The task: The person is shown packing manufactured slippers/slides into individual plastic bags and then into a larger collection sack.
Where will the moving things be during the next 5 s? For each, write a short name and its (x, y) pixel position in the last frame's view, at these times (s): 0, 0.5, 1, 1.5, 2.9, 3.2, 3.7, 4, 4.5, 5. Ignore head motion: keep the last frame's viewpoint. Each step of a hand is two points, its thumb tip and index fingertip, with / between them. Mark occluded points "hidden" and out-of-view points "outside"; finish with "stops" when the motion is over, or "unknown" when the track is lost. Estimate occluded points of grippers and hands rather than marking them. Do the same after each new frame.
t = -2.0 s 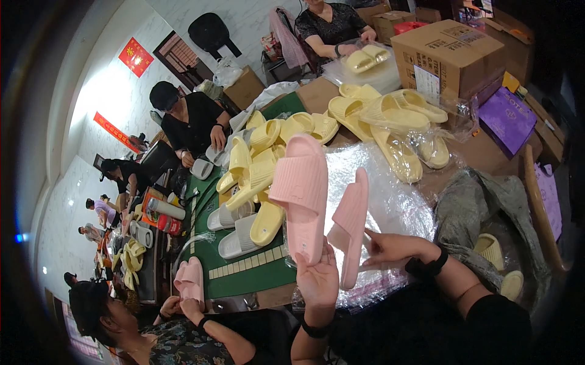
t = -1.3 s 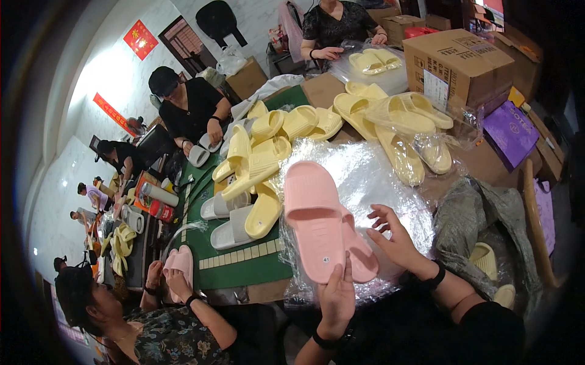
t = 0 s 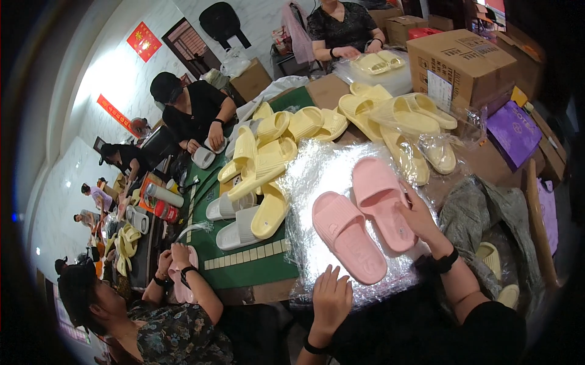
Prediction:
left hand: (348, 285)/(346, 276) (362, 289)/(360, 275) (341, 339)/(344, 323) outside outside outside outside outside outside (339, 300)/(344, 283)
right hand: (394, 206)/(396, 180) (369, 249)/(363, 232) (361, 243)/(361, 214) stops

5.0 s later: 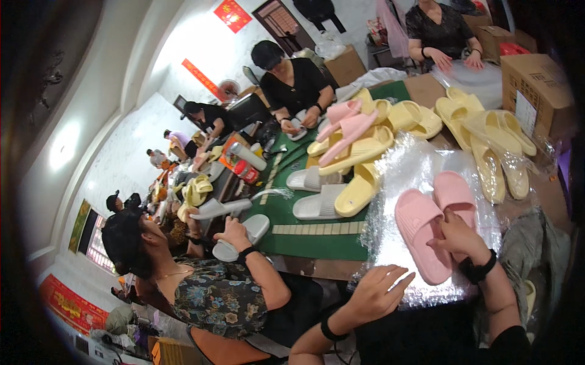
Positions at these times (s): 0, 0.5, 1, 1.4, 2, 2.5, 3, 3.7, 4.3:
pair of pink slippers: (436, 224) (437, 217) (439, 300) (430, 326) (438, 314) (458, 255) (448, 202) (441, 213) (512, 180)
clear plastic bag: (425, 201) (425, 201) (425, 201) (425, 201) (460, 203) (449, 190) (442, 213) (460, 218) (545, 180)
left hand: (401, 290)/(413, 274) (414, 287)/(421, 271) (410, 272)/(405, 245) (402, 254)/(401, 232) (396, 234)/(394, 225) (413, 243)/(415, 227) (453, 286)/(468, 269) (417, 262)/(431, 250) (491, 327)/(518, 305)
right hand: (430, 243)/(439, 216) (449, 242)/(448, 213) (470, 311)/(449, 299) (462, 331)/(436, 321) (463, 322)/(443, 304) (459, 280)/(462, 264) (455, 236)/(458, 223) (454, 277)/(479, 228) unknown

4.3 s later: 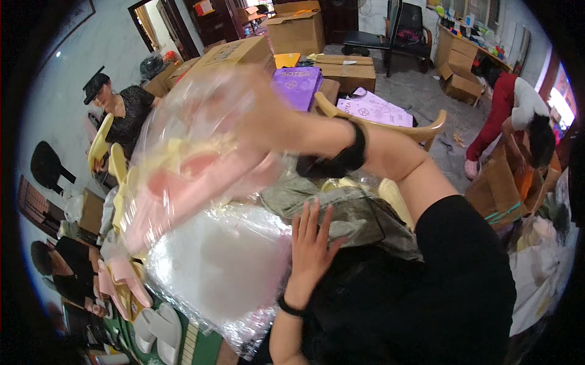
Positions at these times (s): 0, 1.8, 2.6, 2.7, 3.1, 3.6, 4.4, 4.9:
pair of pink slippers: (192, 192) (327, 205) stops
clear plastic bag: (201, 160) (329, 205) stops
gray-green woven sack: (352, 214) (311, 203) (343, 181) (353, 166) (347, 163) (340, 159) (361, 203) (356, 194)
left hand: (342, 237)/(329, 208) (317, 271)/(311, 256) outside outside outside outside outside (245, 283)/(248, 276)
right hand: (213, 123)/(189, 99) (350, 261)/(342, 246) (367, 205)/(350, 209) (372, 201)/(356, 204) (336, 195)/(327, 201) (333, 189)/(327, 189) (370, 219)/(363, 209) (371, 235)/(360, 233)

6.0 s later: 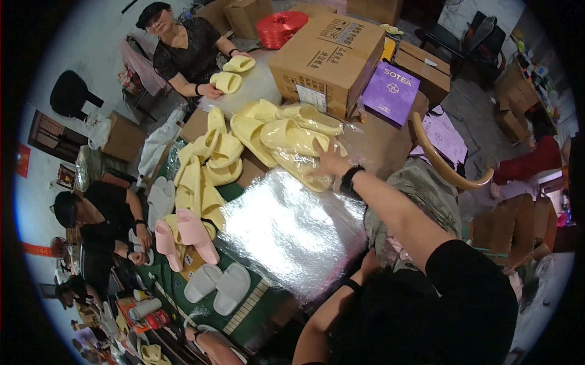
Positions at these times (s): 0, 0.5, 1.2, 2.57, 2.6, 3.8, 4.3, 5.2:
gray-green woven sack: (416, 201) (403, 201) (421, 212) (437, 229) (438, 231) (463, 218) (437, 208) (411, 192)
bagged yellow slippers: (303, 141) (284, 154) (339, 165) (408, 231) (410, 233) (452, 241) stops
left hand: (380, 256)/(376, 253) (380, 253)/(379, 242) (371, 250)/(369, 252) (361, 245)/(363, 242) (361, 245)/(363, 241) (360, 220)/(361, 225) (344, 212)/(348, 212) (393, 247)/(399, 221)
right hand: (309, 178)/(315, 139) (299, 202)/(300, 166) (379, 186)/(380, 179) (388, 250)/(388, 243) (388, 251)/(389, 243) (527, 195)/(516, 200) (513, 188)/(511, 190) (430, 133)/(432, 133)

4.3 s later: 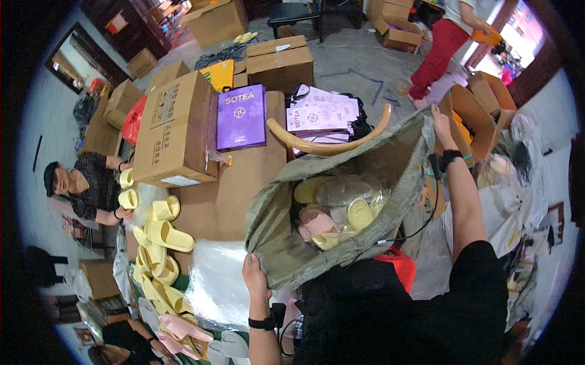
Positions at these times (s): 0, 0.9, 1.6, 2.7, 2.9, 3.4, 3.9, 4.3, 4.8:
gray-green woven sack: (338, 196) (316, 193) (338, 193) (296, 209) stops
pair of gray slippers: (229, 354) (229, 354) (229, 354) (229, 354) (229, 354) (229, 354) (231, 346) (216, 349) (208, 352)
left hand: (252, 254)/(260, 249) (330, 248)/(318, 224) (363, 257)/(371, 247) (285, 276)/(270, 263) (269, 300)/(262, 296) (251, 328)/(242, 339) (232, 340)/(229, 357) (234, 349)/(231, 355) (220, 363)/(220, 357)
right hand: (430, 106)/(431, 108) (306, 120)/(309, 117) (397, 232)/(398, 227) (289, 282)/(284, 269) (267, 305)/(261, 297) (291, 257)/(284, 250) (291, 280)/(282, 276) (284, 285)/(279, 282) (274, 285)/(266, 283)

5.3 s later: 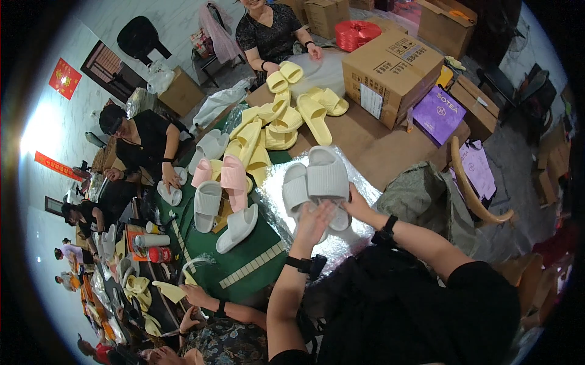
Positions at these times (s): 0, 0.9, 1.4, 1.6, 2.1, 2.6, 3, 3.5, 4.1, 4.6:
pair of gray slippers: (316, 189) (328, 184) (367, 199) (358, 227) (359, 238) (353, 222) (356, 206) (335, 193) (319, 196) (324, 198)
clear plastic bag: (320, 214) (320, 214) (307, 198) (308, 194) (311, 192) (316, 192) (316, 196) (322, 201) (320, 200) (325, 202)
left hand: (314, 203)/(316, 198) (339, 255)/(342, 241) (329, 236)/(315, 218) (321, 235)/(317, 223) (316, 224)/(314, 220) (308, 222)/(306, 214) (326, 230)/(331, 216) (345, 237)/(355, 225) (334, 226)/(337, 220) (339, 222)/(330, 204)
right hand: (343, 204)/(345, 181) (328, 191)/(331, 186) (382, 206)/(375, 197) (376, 227)/(366, 220) (373, 238)/(357, 234) (358, 224)/(353, 222) (353, 219)/(351, 215) (340, 210)/(341, 204) (330, 216)/(322, 203) (340, 194)/(335, 186)

